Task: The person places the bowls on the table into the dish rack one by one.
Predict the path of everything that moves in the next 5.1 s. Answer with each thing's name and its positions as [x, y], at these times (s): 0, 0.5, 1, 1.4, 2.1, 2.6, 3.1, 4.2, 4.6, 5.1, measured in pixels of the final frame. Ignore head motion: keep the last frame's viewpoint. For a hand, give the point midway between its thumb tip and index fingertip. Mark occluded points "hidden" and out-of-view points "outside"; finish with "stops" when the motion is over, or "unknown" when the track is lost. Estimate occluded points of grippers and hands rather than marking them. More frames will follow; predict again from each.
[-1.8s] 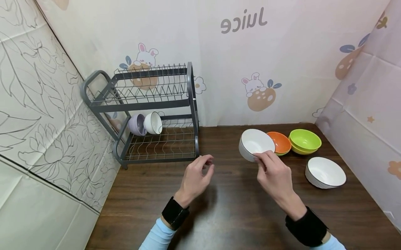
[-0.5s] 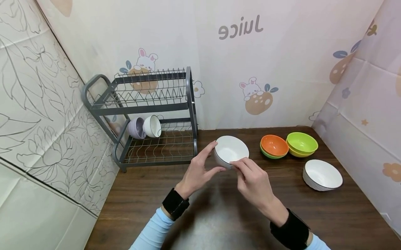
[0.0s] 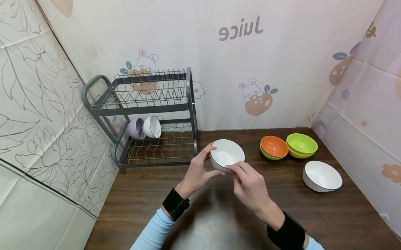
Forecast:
small white ribbed bowl: [227, 155] [221, 152] [200, 150] [192, 150] [170, 143] [163, 133] [164, 127] [169, 128] stops
left hand: [227, 162] [222, 162] [205, 159] [197, 160] [177, 151] [169, 138] [171, 129] [176, 128] stops
right hand: [235, 171] [231, 172] [231, 162] [217, 161] [201, 153] stops

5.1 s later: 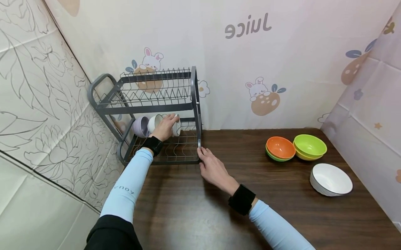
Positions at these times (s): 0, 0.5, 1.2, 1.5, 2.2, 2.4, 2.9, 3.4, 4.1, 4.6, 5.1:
orange bowl: [280, 147] [280, 147] [280, 147] [280, 147] [280, 147] [280, 147] [280, 146] [280, 146] [279, 145] [268, 140] [251, 137]
left hand: [181, 127] [182, 127] [188, 138] [192, 144] [212, 160] [214, 164] [219, 168] [218, 168] [218, 168] [219, 167] [224, 163]
right hand: [205, 156] [205, 156] [205, 155] [205, 155] [225, 171] [242, 168] [287, 157] [288, 158] [288, 156] [277, 152] [261, 151]

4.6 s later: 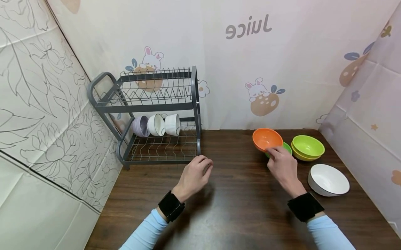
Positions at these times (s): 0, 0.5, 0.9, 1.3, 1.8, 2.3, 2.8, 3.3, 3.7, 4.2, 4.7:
orange bowl: [267, 140] [250, 137] [238, 139] [226, 143] [217, 144] [213, 144] [201, 144] [177, 134] [180, 128] [187, 123] [189, 123]
left hand: [218, 167] [223, 163] [224, 158] [224, 155] [219, 153] [216, 152] [205, 153] [186, 143] [190, 135] [196, 128] [198, 127]
right hand: [276, 153] [260, 151] [250, 154] [238, 159] [230, 161] [223, 162] [213, 162] [209, 160] [208, 161] stops

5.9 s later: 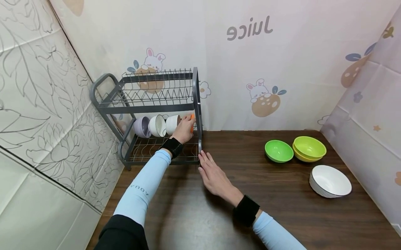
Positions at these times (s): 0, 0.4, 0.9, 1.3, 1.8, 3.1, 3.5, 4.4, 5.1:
left hand: [200, 127] [200, 127] [199, 127] [197, 126] [195, 126] [200, 154] [212, 166] [216, 173] [216, 172]

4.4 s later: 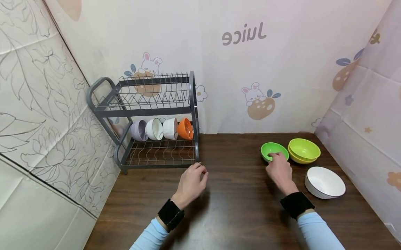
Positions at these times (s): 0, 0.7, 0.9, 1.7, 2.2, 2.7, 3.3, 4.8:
bright green bowl: [274, 151] [275, 151] [275, 151] [267, 149] [256, 147] [247, 145] [234, 146] [219, 152]
left hand: [213, 175] [213, 174] [213, 174] [214, 172] [217, 169] [219, 164] [224, 158] [221, 157]
right hand: [277, 159] [278, 161] [278, 161] [270, 158] [261, 158] [252, 158] [241, 162] [228, 169]

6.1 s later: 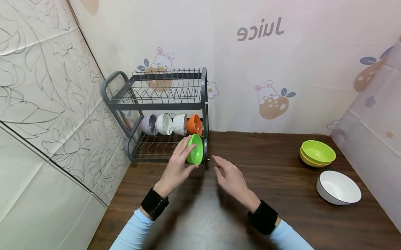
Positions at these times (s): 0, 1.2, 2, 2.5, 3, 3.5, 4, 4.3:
bright green bowl: [195, 149] [144, 141] stops
left hand: [203, 156] [152, 144] [152, 146] [148, 149] [144, 151] stops
right hand: [220, 163] [211, 164] [211, 165] [209, 166] stops

